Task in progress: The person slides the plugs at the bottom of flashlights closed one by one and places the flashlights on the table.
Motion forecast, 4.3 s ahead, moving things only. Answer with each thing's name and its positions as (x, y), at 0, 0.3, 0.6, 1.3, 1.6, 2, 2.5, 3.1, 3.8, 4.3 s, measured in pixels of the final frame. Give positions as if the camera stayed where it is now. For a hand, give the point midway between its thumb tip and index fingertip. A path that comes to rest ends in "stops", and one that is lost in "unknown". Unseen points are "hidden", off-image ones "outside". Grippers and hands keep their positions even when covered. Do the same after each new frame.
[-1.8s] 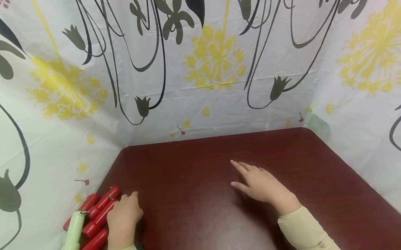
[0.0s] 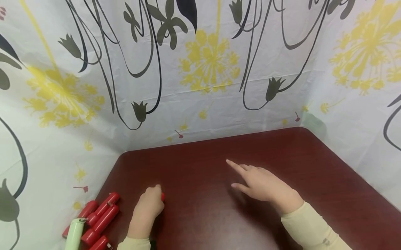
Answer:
red flashlight with white rim and logo: (160, 201) (171, 178) (189, 171) (198, 173) (199, 172) (199, 172) (199, 173) (201, 174) (203, 177) (205, 180)
left hand: (164, 198) (180, 169) (201, 164) (211, 163) (213, 164) (213, 166) (214, 166) (217, 170) (219, 172) (222, 174)
right hand: (234, 173) (234, 164) (228, 164) (220, 174) (221, 177) (221, 180) (222, 178) (225, 178) stops

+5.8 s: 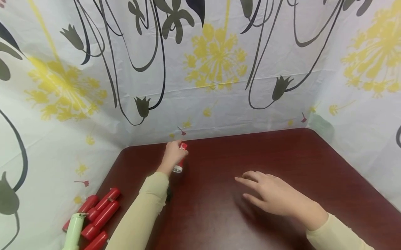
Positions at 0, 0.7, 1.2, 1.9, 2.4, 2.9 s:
red flashlight with white rim and logo: (180, 158) (174, 165) (175, 165) (173, 164) stops
left hand: (188, 146) (181, 155) (181, 155) (179, 155) (179, 145) (196, 158)
right hand: (243, 188) (244, 191) (243, 191) (243, 192) (245, 188) (251, 191)

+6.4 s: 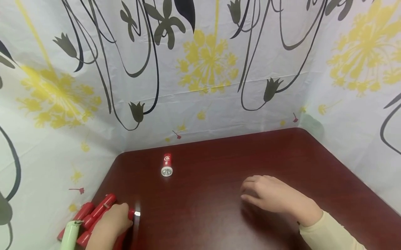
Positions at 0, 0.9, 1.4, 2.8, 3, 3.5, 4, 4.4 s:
plain red flashlight: (124, 222) (156, 178) (179, 170) (192, 181) (189, 181) (194, 181) (198, 180) (197, 180)
left hand: (133, 223) (166, 174) (191, 169) (208, 181) (206, 181) (211, 182) stops
right hand: (246, 197) (242, 174) (236, 172) (225, 190) stops

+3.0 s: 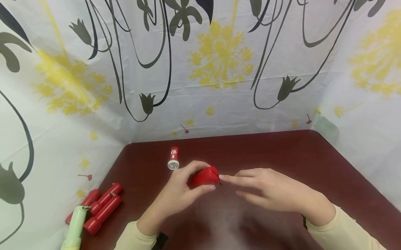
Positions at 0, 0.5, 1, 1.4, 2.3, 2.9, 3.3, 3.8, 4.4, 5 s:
plain red flashlight: (204, 178) (208, 180) (211, 179) (210, 178) (212, 179) (200, 168) (190, 146) (193, 155) (192, 155) (190, 158)
left hand: (217, 179) (222, 181) (224, 181) (223, 181) (223, 181) (210, 157) (196, 137) (197, 148) (196, 149) (194, 149)
right hand: (234, 189) (234, 186) (235, 186) (235, 187) (237, 187) (242, 183) (246, 183) (249, 187) (250, 188) (252, 190)

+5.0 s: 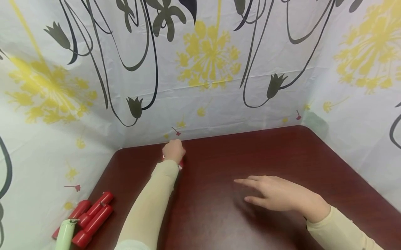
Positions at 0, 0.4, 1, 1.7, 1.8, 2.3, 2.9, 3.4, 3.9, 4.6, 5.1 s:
plain red flashlight: (93, 226) (93, 226) (93, 226) (93, 226) (93, 226) (93, 226) (93, 226) (93, 226) (104, 214) (109, 215) (124, 218)
left hand: (185, 151) (188, 151) (186, 145) (196, 181) (196, 184) (197, 190) (195, 192) (169, 192) (113, 217) (116, 222) (134, 218)

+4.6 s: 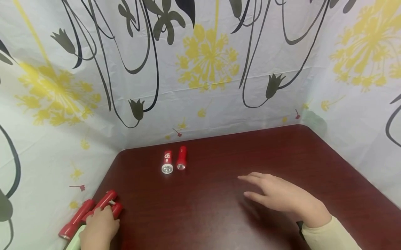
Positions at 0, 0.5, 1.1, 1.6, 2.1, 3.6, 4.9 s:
plain red flashlight: (112, 213) (127, 216) (164, 184) (188, 169) (202, 170) (208, 178) (208, 184)
left hand: (119, 220) (136, 216) (169, 177) (200, 166) (214, 169) (223, 179) (219, 176)
right hand: (244, 186) (246, 186) (245, 180) (237, 174) (230, 177) (235, 184) (236, 177)

